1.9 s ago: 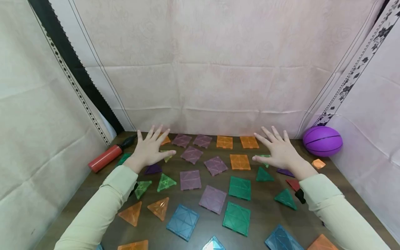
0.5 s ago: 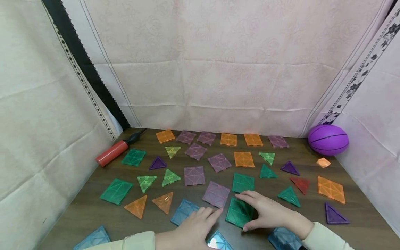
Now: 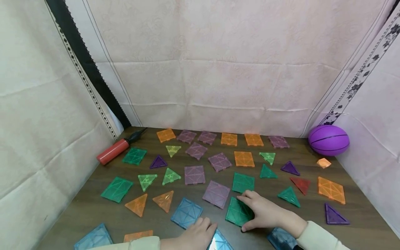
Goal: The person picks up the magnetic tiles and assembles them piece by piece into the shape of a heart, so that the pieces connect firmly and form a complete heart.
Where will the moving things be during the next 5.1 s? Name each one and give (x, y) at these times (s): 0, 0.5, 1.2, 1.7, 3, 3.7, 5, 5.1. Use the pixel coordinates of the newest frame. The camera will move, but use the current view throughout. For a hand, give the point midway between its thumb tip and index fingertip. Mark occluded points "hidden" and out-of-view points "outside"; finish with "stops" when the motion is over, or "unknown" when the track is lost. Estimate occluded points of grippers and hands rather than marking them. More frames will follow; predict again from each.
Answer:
green square magnetic tile: (239, 212) (241, 218) (241, 231) (241, 235) (240, 239) stops
purple square magnetic tile: (216, 194) (216, 194) (216, 194) (216, 194) (219, 199) (220, 200) (231, 211) (232, 211)
right hand: (236, 212) (237, 218) (237, 231) (236, 235) (225, 209) (214, 196) (227, 215) (227, 215)

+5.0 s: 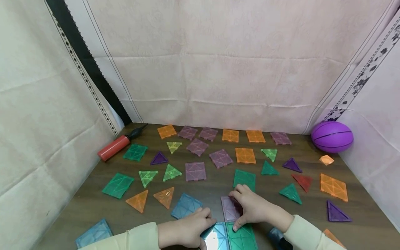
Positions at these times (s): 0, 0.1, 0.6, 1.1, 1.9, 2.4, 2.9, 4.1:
blue square magnetic tile: (215, 238) (215, 238) (215, 239) (211, 238) (211, 238) (211, 238) (208, 235) (208, 232)
blue square magnetic tile: (187, 208) (187, 208) (187, 208) (190, 210) (198, 205) (210, 206) (210, 207) (210, 203)
left hand: (212, 236) (212, 236) (211, 233) (193, 209) (198, 204) (210, 205) (209, 212) (209, 209)
right hand: (228, 212) (228, 212) (228, 213) (229, 212) (230, 211) (228, 210) (227, 209) (244, 181)

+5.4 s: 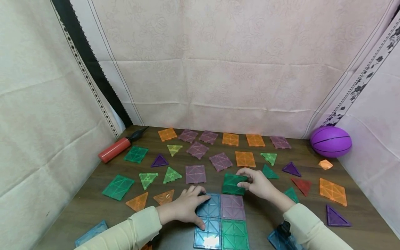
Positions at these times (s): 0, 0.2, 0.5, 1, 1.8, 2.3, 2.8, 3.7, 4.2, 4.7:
blue square magnetic tile: (285, 240) (285, 240) (285, 240) (285, 240) (285, 240) (285, 239) (279, 230) (276, 225) (269, 214) (262, 206)
right hand: (235, 181) (234, 183) (235, 187) (235, 190) (264, 212) (274, 235) (266, 223) (267, 222) (263, 206) (262, 197)

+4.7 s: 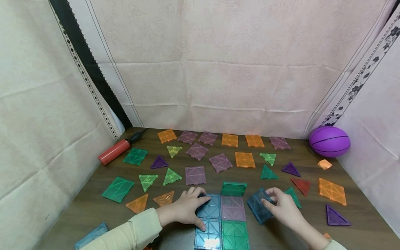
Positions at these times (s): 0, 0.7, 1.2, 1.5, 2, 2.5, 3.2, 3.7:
blue square magnetic tile: (262, 206) (257, 203) (252, 204) (250, 203) stops
left hand: (208, 212) (208, 212) (208, 212) (208, 212) (215, 198) (226, 182) (228, 176) (231, 184)
right hand: (262, 197) (259, 196) (253, 197) (250, 198) (245, 197) stops

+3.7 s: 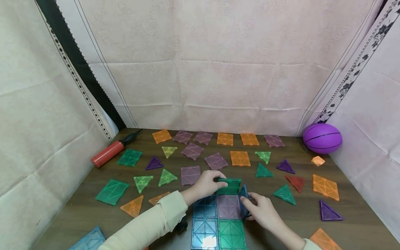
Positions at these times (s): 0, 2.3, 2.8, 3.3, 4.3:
blue square magnetic tile: (204, 234) (205, 233) (207, 224) hidden hidden
green square magnetic tile: (232, 235) (232, 233) (232, 224) stops
purple square magnetic tile: (229, 207) (229, 206) (229, 198) stops
blue square magnetic tile: (205, 206) (207, 206) (208, 198) hidden hidden
blue square magnetic tile: (244, 202) (245, 201) (245, 193) stops
orange square magnetic tile: (324, 242) hidden hidden (295, 229) (257, 220)
left hand: (227, 183) (206, 221) (207, 213) unknown

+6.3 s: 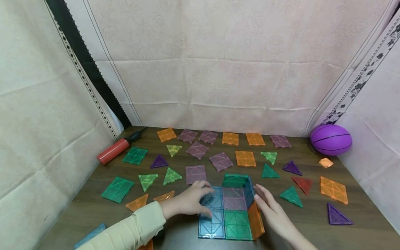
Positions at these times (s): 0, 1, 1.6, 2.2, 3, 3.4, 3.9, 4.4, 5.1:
purple square magnetic tile: (196, 174) (199, 174) (204, 172) (212, 179) stops
orange square magnetic tile: (146, 245) (146, 245) (146, 245) (146, 245) (146, 245) (146, 245) (145, 240) (147, 240) (152, 237)
left hand: (213, 201) (198, 173) (203, 167) (211, 176) (190, 181) (162, 218) (143, 237) (146, 239) (152, 237)
right hand: (253, 189) (245, 175) stops

